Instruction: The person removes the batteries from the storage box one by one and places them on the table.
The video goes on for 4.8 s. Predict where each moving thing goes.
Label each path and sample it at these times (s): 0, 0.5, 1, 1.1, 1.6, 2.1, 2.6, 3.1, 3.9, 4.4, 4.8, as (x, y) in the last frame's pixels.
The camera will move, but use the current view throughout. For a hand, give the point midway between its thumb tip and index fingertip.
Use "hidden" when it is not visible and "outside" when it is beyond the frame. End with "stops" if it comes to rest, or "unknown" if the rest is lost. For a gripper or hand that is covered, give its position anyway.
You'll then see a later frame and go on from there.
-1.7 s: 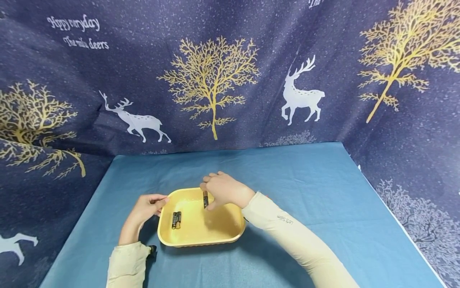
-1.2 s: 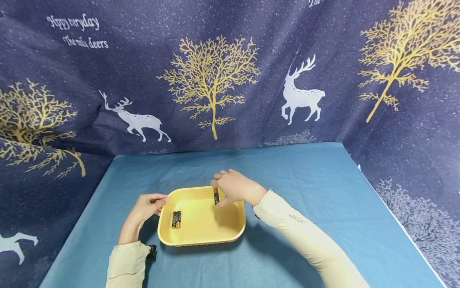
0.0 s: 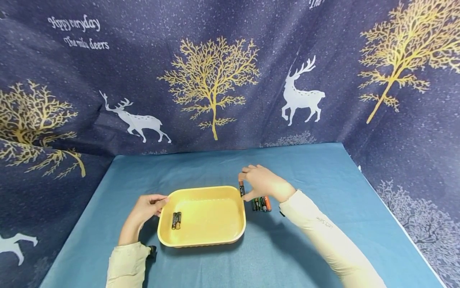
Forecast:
black battery: (242, 190) (254, 192) (266, 195) (268, 198) (272, 202) stops
right hand: (241, 194) (253, 193) (265, 197) (267, 199) (272, 207) (272, 208) (272, 207) (270, 200) (238, 187) (218, 184) (202, 188)

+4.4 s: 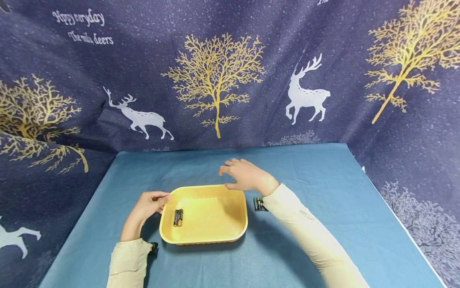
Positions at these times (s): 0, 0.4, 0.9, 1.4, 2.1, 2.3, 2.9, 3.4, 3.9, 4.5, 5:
black and gold battery: (180, 218) (180, 218) (180, 218) (180, 218) (180, 218) (180, 218) (181, 217) (181, 216) (186, 215) (189, 213) (194, 209)
right hand: (221, 182) (205, 186) (187, 193) (178, 205) (178, 217) (180, 219) (178, 219) (179, 220) (184, 219) (187, 218) (190, 213)

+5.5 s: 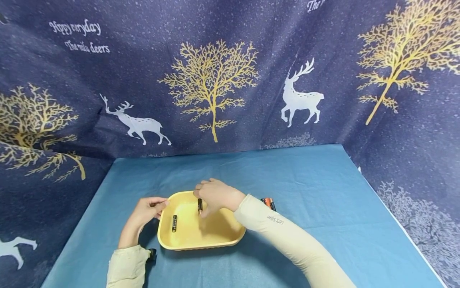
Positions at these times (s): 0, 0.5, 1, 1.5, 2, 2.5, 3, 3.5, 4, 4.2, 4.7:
black and gold battery: (200, 206) (210, 201) (220, 196) (231, 192) (241, 190) (253, 191) (265, 193) (275, 200) (277, 204) stops
right hand: (197, 208) (207, 202) (217, 199) (228, 194) (239, 192) (252, 192) (264, 194) (275, 202) (276, 207) stops

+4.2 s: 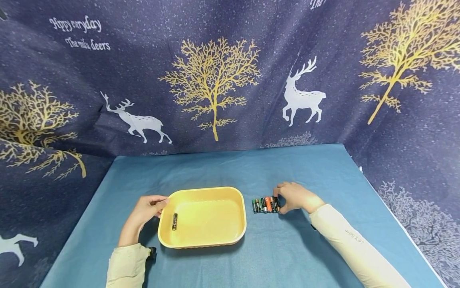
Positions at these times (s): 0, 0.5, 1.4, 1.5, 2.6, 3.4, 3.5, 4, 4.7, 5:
right hand: (277, 206) (276, 206) (249, 191) (244, 189) (190, 191) (172, 217) (171, 221) stops

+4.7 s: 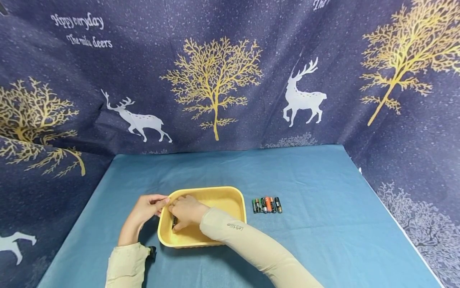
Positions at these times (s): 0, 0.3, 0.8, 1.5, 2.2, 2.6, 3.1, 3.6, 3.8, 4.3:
black battery with light lettering: (175, 221) (176, 221) (178, 220) (188, 212) (202, 202) (212, 197) (229, 190) (241, 187) (245, 187) (258, 187)
right hand: (169, 223) (171, 223) (175, 223) (184, 214) (199, 203) (209, 199) (226, 193) (239, 190) (244, 190) (256, 188)

